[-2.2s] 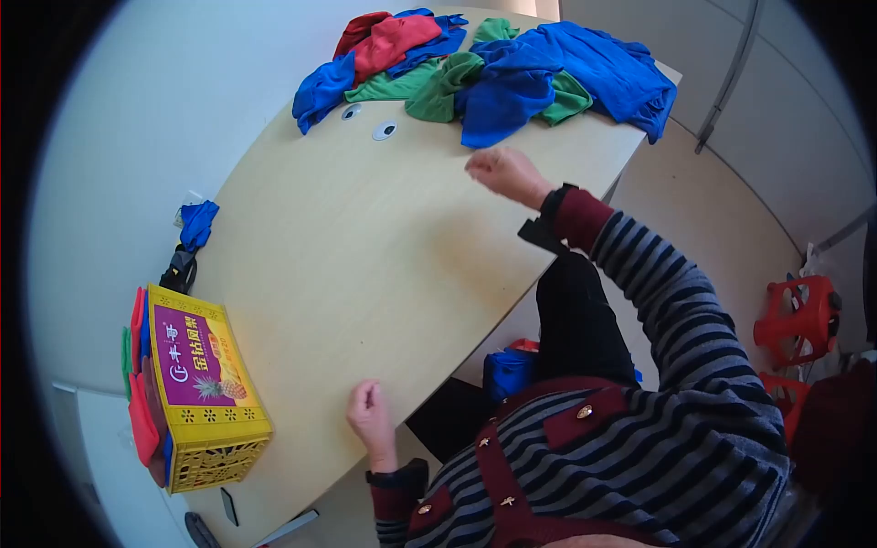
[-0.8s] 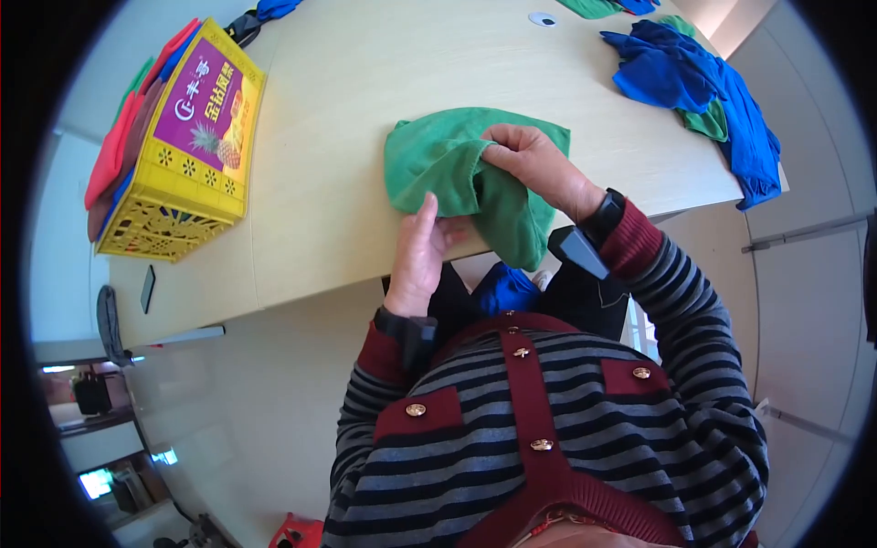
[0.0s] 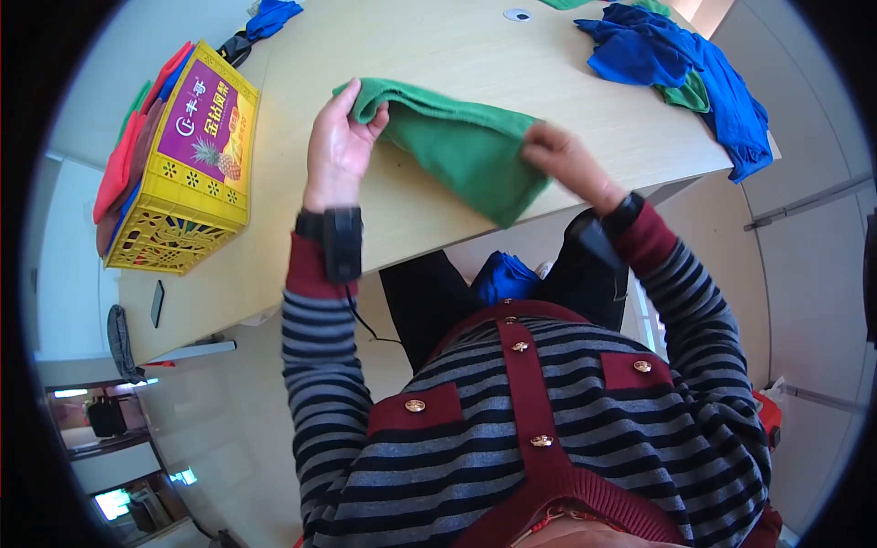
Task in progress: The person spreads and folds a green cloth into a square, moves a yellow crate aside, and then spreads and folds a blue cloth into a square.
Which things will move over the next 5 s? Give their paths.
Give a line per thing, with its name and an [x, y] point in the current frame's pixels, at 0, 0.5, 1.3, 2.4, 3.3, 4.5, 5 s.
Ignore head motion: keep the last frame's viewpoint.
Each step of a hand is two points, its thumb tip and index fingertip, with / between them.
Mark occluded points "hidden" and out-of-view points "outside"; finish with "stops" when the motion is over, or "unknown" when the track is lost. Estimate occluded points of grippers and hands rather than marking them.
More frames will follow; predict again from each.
green cloth: [459, 144] [452, 36] [341, 166] [448, 154] [442, 154] [418, 157] [425, 174]
left hand: [350, 82]/[362, 81] [335, 15]/[352, 13] [265, 43]/[270, 37] [525, 179]/[526, 170] [515, 176]/[518, 170] [341, 223]/[340, 216] [381, 273]/[373, 261]
right hand: [525, 152]/[526, 148] [577, 62]/[581, 50] [415, 178]/[411, 176] [548, 201]/[537, 183] [539, 175]/[532, 163] [545, 162]/[538, 153] [545, 171]/[536, 161]

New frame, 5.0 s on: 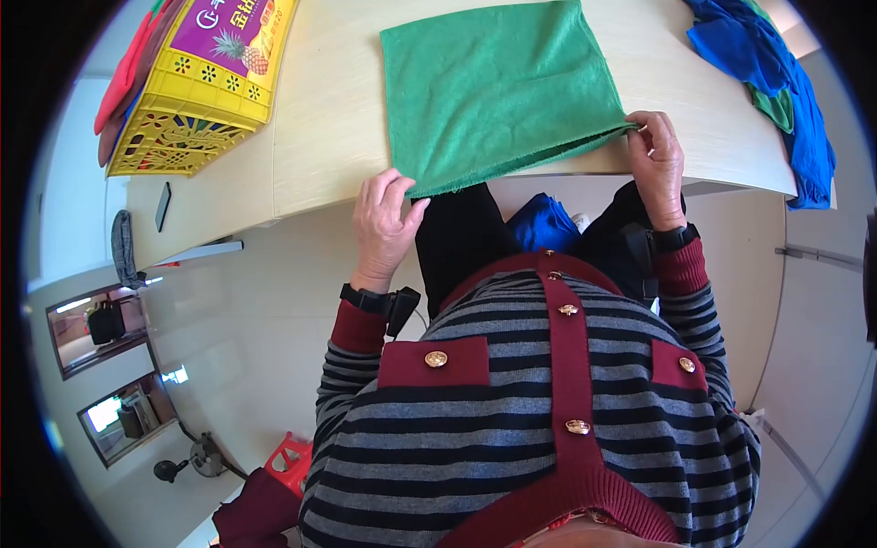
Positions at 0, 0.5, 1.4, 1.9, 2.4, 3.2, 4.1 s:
green cloth: [499, 93] [498, 92] [575, 40] [565, 19] [552, 75] [545, 71] [531, 75]
left hand: [415, 200]/[410, 184] [400, 186]/[398, 174] outside [389, 62]/[400, 49] [423, 160]/[428, 150] [492, 112]/[470, 72] [483, 55]/[466, 25]
right hand: [635, 132]/[629, 118] [632, 127]/[625, 114] [731, 2]/outside [693, 95]/[694, 88] [672, 157]/[666, 145] [599, 89]/[616, 59] [566, 22]/[582, 2]

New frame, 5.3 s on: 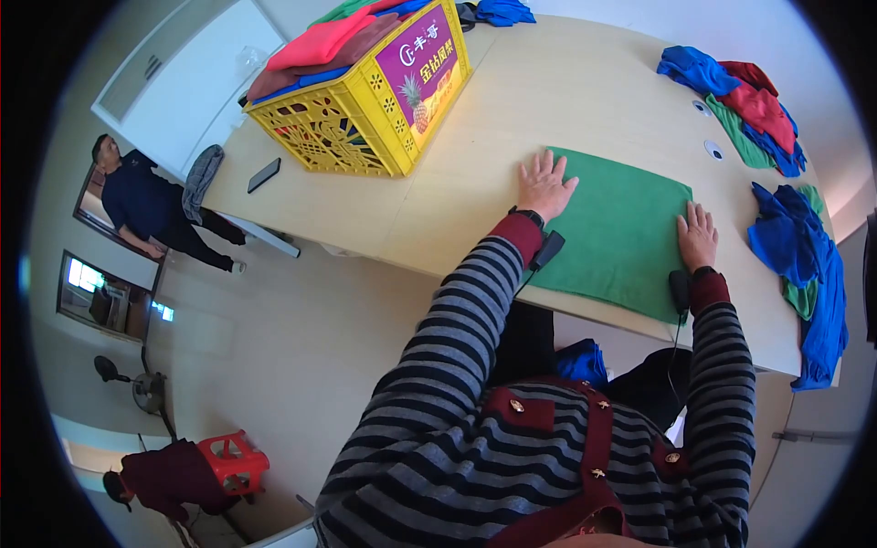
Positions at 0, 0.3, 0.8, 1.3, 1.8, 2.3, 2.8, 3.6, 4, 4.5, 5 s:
green cloth: [612, 230] [615, 234] [618, 234] [618, 239] [618, 251] [611, 258] [612, 242] [631, 227] [674, 214] [740, 191] [760, 170]
left hand: [575, 180]/[560, 155] [576, 224]/[565, 191] [573, 257]/[566, 223] [555, 278]/[553, 241] [526, 303]/[538, 288] [514, 306]/[517, 301] [533, 196]/[527, 191] [612, 235]/[619, 218] [654, 206]/[652, 190] [725, 184]/[717, 168] unknown
right hand: [678, 218]/[692, 202] [654, 245]/[670, 218] [634, 277]/[650, 250] [662, 304]/[679, 276] [664, 339]/[672, 309] [678, 347]/[680, 336] [691, 234]/[692, 232] [620, 245]/[633, 220] [693, 220]/[702, 210] [756, 198]/[759, 189] [774, 179]/[777, 170]

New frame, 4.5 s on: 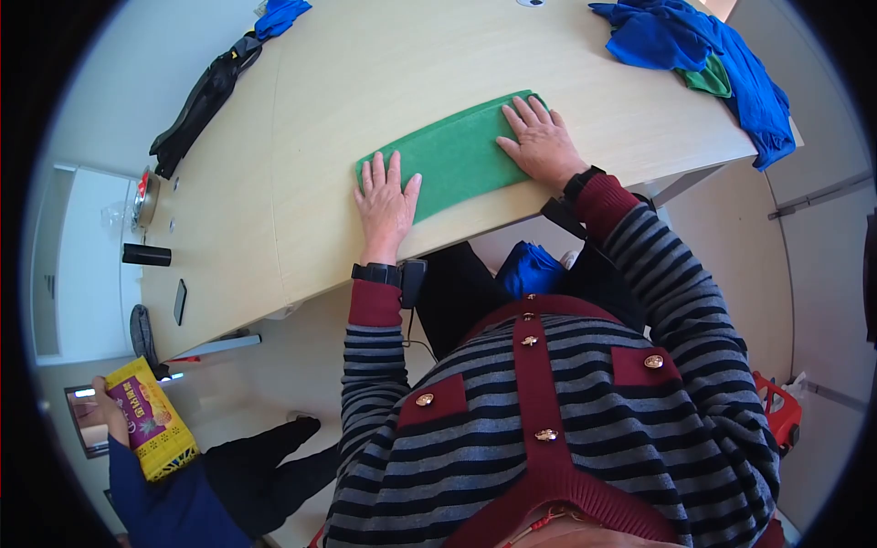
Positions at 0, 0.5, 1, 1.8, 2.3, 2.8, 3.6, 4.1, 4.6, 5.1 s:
green cloth: [459, 155] [487, 70] [471, 116] [431, 132] [458, 115] [434, 131] [417, 146] [430, 139] [463, 130] [443, 154]
right hand: [502, 139]/[508, 106] [533, 57]/[537, 30] [442, 124]/[442, 87] [497, 80]/[502, 52] [431, 144]/[429, 104] [492, 103]/[494, 68] [438, 147]/[442, 93] [420, 211]/[420, 141] [445, 234]/[440, 179] [446, 276]/[436, 237]

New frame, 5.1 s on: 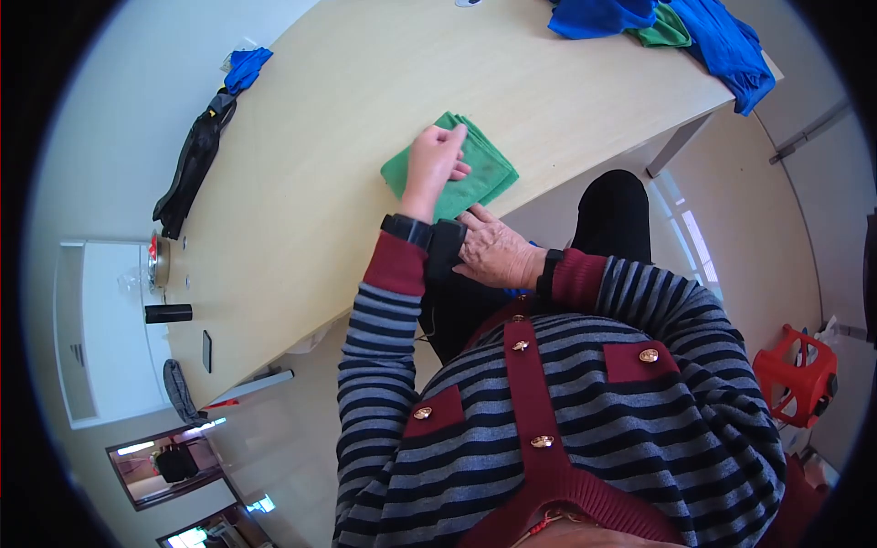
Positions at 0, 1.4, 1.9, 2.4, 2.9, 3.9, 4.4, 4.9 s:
green cloth: [451, 169] [418, 199] [419, 192] [423, 186] [418, 193] [417, 205] [421, 192] [418, 186]
left hand: [464, 135]/[456, 146] [410, 225]/[375, 201] [427, 192]/[397, 169] [420, 197]/[393, 173] [430, 216]/[409, 185] [423, 229]/[404, 201] [417, 224]/[399, 195] [406, 189]/[386, 166]
right hand: [470, 279]/[456, 244] [412, 192]/[410, 159] [415, 184]/[414, 151] [430, 177]/[425, 144] [409, 215]/[403, 181] [411, 218]/[406, 192] [427, 201]/[416, 172] [406, 180]/[398, 152]

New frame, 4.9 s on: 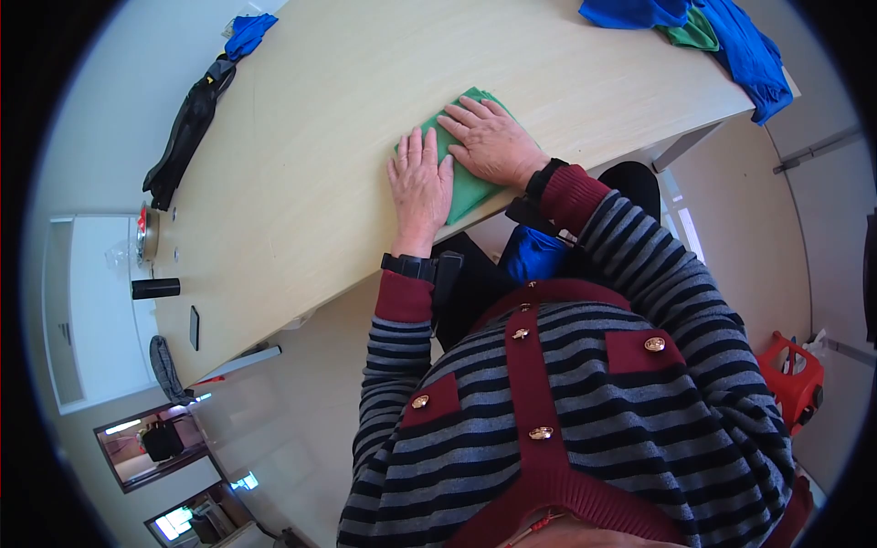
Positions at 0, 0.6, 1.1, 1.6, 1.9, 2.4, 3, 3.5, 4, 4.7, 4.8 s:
left hand: [448, 158]/[427, 131] [453, 182]/[433, 153] [442, 198]/[420, 167] [435, 200]/[413, 171] [421, 176]/[393, 154] [464, 162]/[429, 134] [469, 187]/[435, 154] [478, 210]/[459, 173] [452, 220]/[449, 189] [444, 225]/[444, 200] [445, 223]/[446, 198]
right hand: [452, 147]/[443, 117] [453, 145]/[448, 115] [427, 174]/[426, 136] [447, 154]/[449, 117] [454, 148]/[457, 111] [459, 138]/[459, 106] [464, 131]/[462, 97] [430, 153]/[420, 119] [445, 136]/[440, 104] [402, 186]/[388, 157] [418, 165]/[408, 133]

